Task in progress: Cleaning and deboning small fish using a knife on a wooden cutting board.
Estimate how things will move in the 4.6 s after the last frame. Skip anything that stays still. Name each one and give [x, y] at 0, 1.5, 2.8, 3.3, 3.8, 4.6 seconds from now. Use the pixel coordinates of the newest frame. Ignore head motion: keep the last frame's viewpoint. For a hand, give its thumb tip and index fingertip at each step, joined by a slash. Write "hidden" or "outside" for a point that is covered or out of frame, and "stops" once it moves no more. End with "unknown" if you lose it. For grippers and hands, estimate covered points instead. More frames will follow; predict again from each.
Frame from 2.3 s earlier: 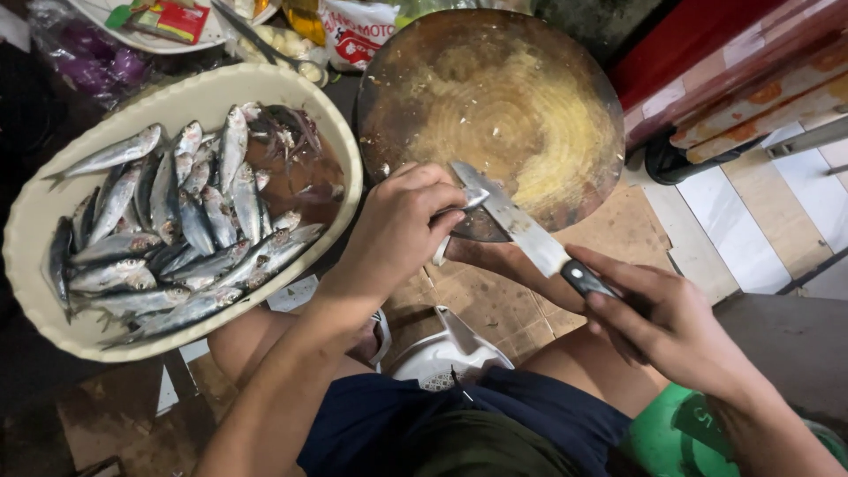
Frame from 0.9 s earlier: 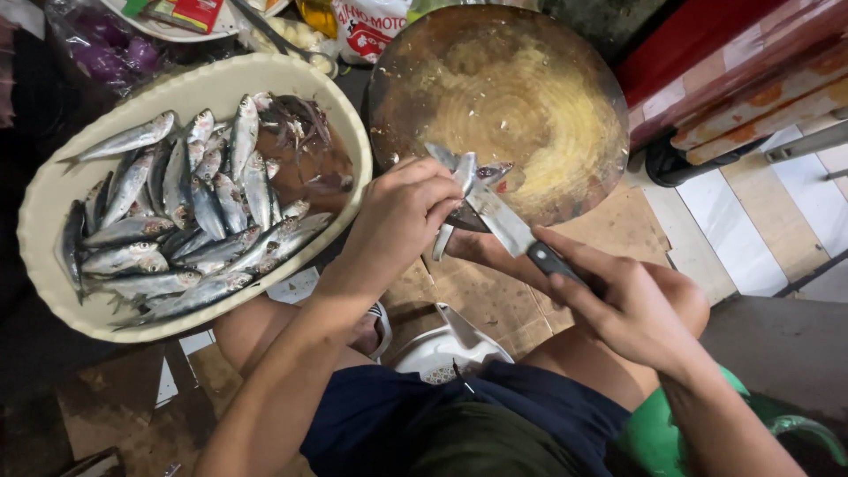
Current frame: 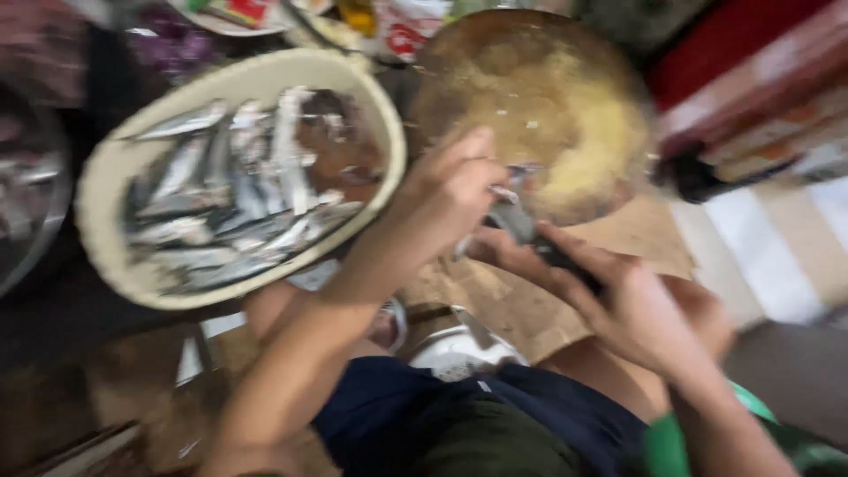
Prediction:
black-handled kitchen knife: [525, 232] [590, 232] [563, 236] [538, 223] [523, 224] [516, 229]
left hand: [493, 185]/[504, 192] [499, 182]/[517, 167] [487, 196]/[484, 187] [485, 194]/[491, 179] [468, 197]/[478, 185] [473, 192]/[479, 197]
right hand: [553, 276]/[544, 226] [626, 289]/[620, 234] [608, 283]/[589, 233] [577, 267]/[561, 223] [559, 265]/[547, 223] [562, 272]/[543, 226]

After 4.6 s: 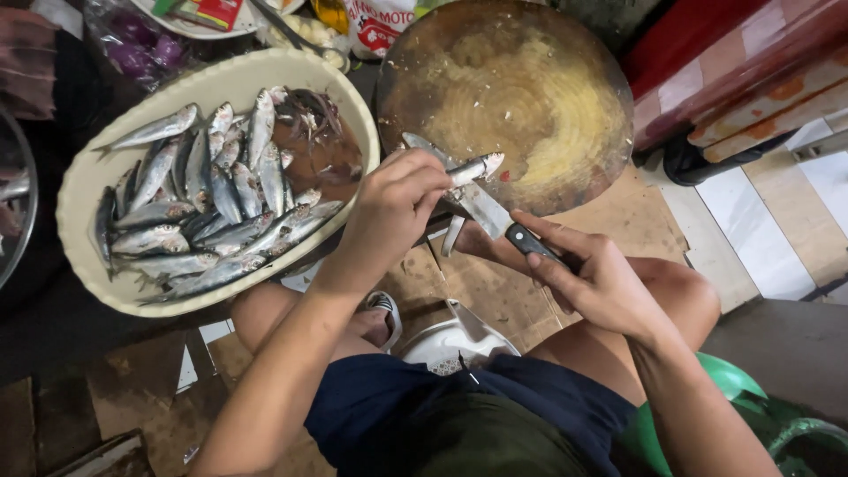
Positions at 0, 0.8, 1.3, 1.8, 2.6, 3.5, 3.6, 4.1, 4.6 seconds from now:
black-handled kitchen knife: [496, 220] [504, 216] [548, 189] [577, 189] [568, 193] [572, 237] [577, 239] [565, 237] [552, 228]
small silver fish: [468, 172] [461, 177] [461, 177] [481, 166] [314, 122] stops
small silver fish: [272, 180] [272, 180] [272, 180] [272, 180] [254, 171] [485, 173] stops
small fish fillet: hidden [407, 184] outside hidden hidden hidden hidden hidden hidden
left hand: [449, 185]/[455, 190] [406, 181]/[407, 178] outside [481, 172]/[498, 171] [276, 172]/[264, 152] [467, 193]/[467, 181] [469, 194]/[468, 182] [467, 195]/[469, 183] [481, 193]/[481, 183]
right hand: [542, 260]/[521, 216] [547, 259]/[531, 213] [581, 246]/[576, 193] [599, 253]/[604, 202] [593, 253]/[592, 205] [612, 293]/[601, 237] [618, 297]/[605, 242] [610, 290]/[589, 242] [592, 275]/[575, 230]

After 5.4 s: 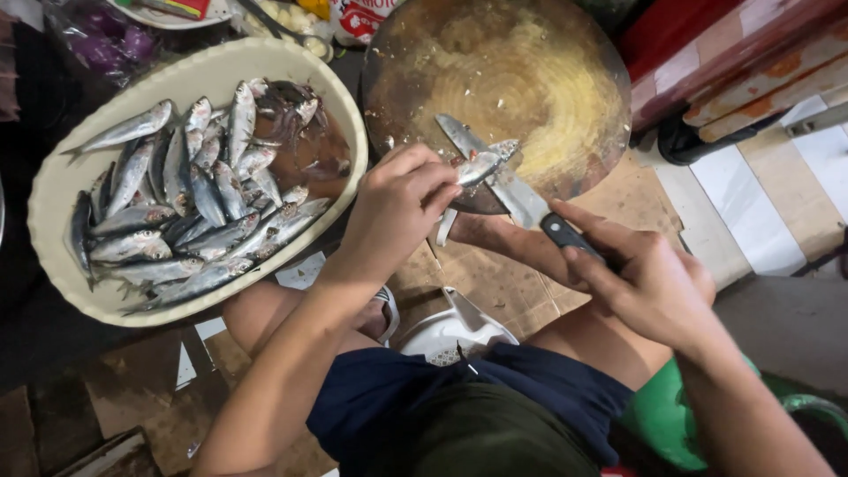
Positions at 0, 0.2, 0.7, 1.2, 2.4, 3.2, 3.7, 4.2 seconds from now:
black-handled kitchen knife: [530, 208] [542, 221] [531, 222] [510, 215] [496, 204] [491, 212] stops
small fish fillet: hidden hidden hidden hidden hidden [403, 208] [423, 192] [421, 194]
left hand: [456, 187]/[452, 181] [458, 190]/[459, 185] [459, 185]/[459, 185] [448, 187]/[454, 182] [424, 187]/[430, 173] [375, 182]/[384, 165] [430, 211]/[413, 212] [420, 202]/[431, 228]
right hand: [571, 253]/[557, 203] [588, 271]/[569, 219] [575, 268]/[558, 224] [546, 262]/[534, 215] [541, 257]/[531, 204] [535, 259]/[521, 210] stops

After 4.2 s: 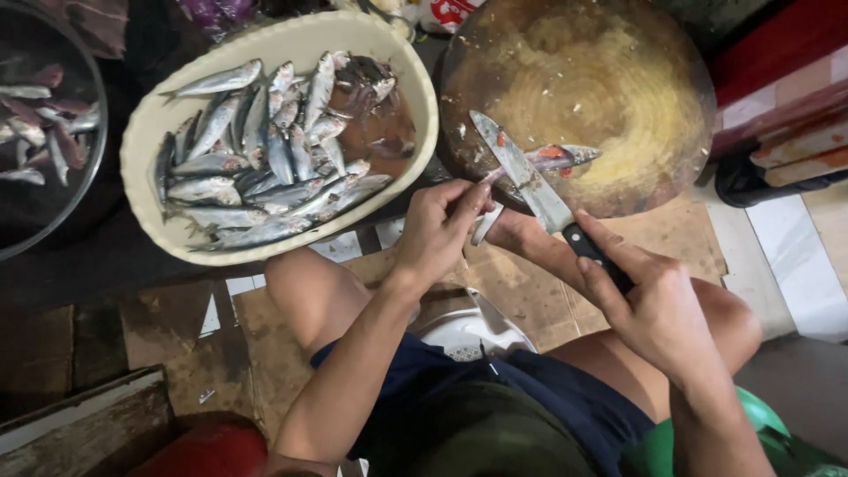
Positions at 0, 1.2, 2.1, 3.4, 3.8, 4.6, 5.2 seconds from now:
black-handled kitchen knife: [554, 209] [633, 220] [619, 231] [605, 227] [609, 231] [579, 219] [574, 218]
small silver fish: [554, 158] [549, 157] [527, 165] [540, 167] [539, 167] [537, 169] [545, 170]
left hand: [487, 188]/[491, 215] [549, 182]/[560, 155] [520, 173]/[513, 147] [523, 180]/[519, 158] [524, 179]/[521, 163] [510, 181]/[507, 173] [519, 175]/[521, 168]
right hand: [587, 264]/[583, 211] [655, 284]/[663, 234] [654, 295]/[654, 240] [643, 286]/[635, 237] [651, 290]/[640, 239] [622, 273]/[614, 225] [608, 267]/[605, 222]

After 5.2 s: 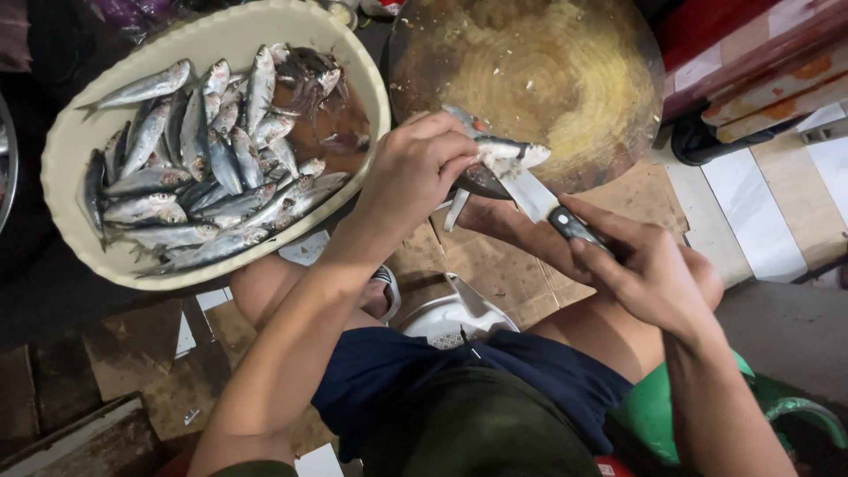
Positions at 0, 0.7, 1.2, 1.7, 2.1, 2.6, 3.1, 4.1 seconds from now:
black-handled kitchen knife: [537, 199] [529, 192] [541, 192] [530, 194] [532, 190] [530, 188] [615, 151] [592, 177]
small silver fish: [504, 152] [507, 157] [505, 156] [338, 109] stops
small fish fillet: hidden hidden hidden [495, 151] [465, 141] [369, 110] hidden hidden
left hand: [477, 160]/[478, 153] [484, 152]/[497, 163] [479, 150]/[495, 150] [485, 151]/[494, 159] [448, 132]/[450, 127] [335, 100]/[323, 87] [194, 124]/[194, 126] [231, 91]/[242, 75]
right hand: [574, 245]/[567, 200] [570, 239]/[558, 189] [577, 250]/[575, 198] [563, 246]/[562, 199] [565, 245]/[563, 193] [571, 248]/[566, 193] [628, 223]/[646, 167] [606, 244]/[629, 198]

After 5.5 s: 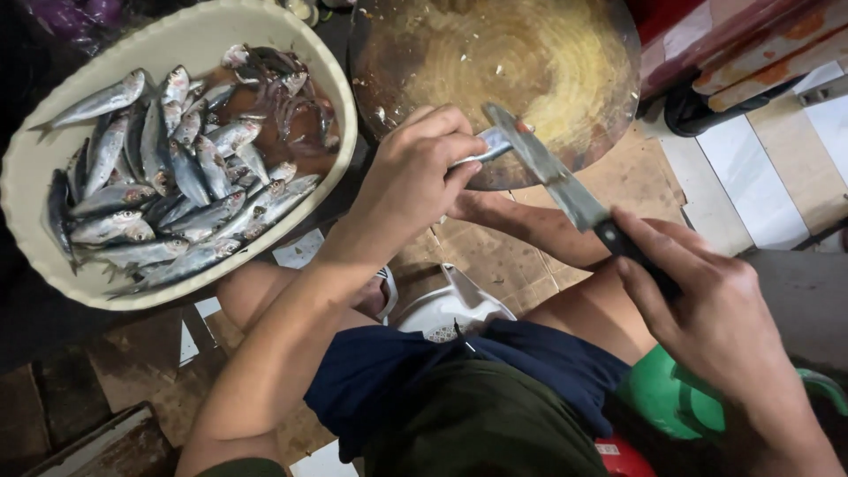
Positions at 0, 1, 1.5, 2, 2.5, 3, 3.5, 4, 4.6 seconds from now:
black-handled kitchen knife: [583, 208] [529, 186] [531, 186] [524, 181] [518, 186] [515, 195] [495, 192] stops
small silver fish: [488, 143] [487, 139] [474, 132] [478, 127] [481, 131] stops
small fish fillet: hidden hidden hidden hidden hidden hidden hidden [443, 150] [221, 133]
left hand: [480, 168]/[482, 154] [480, 169]/[479, 157] [458, 164]/[458, 160] [467, 162]/[464, 155] [459, 158]/[451, 155] [445, 156]/[439, 157] [466, 177]/[458, 145] [430, 143]/[437, 139] [250, 122]/[235, 103]
right hand: [624, 267]/[619, 212] [575, 238]/[565, 190] [576, 241]/[564, 190] [569, 237]/[559, 183] [567, 238]/[555, 190] [563, 248]/[551, 197] [537, 244]/[528, 192] stops

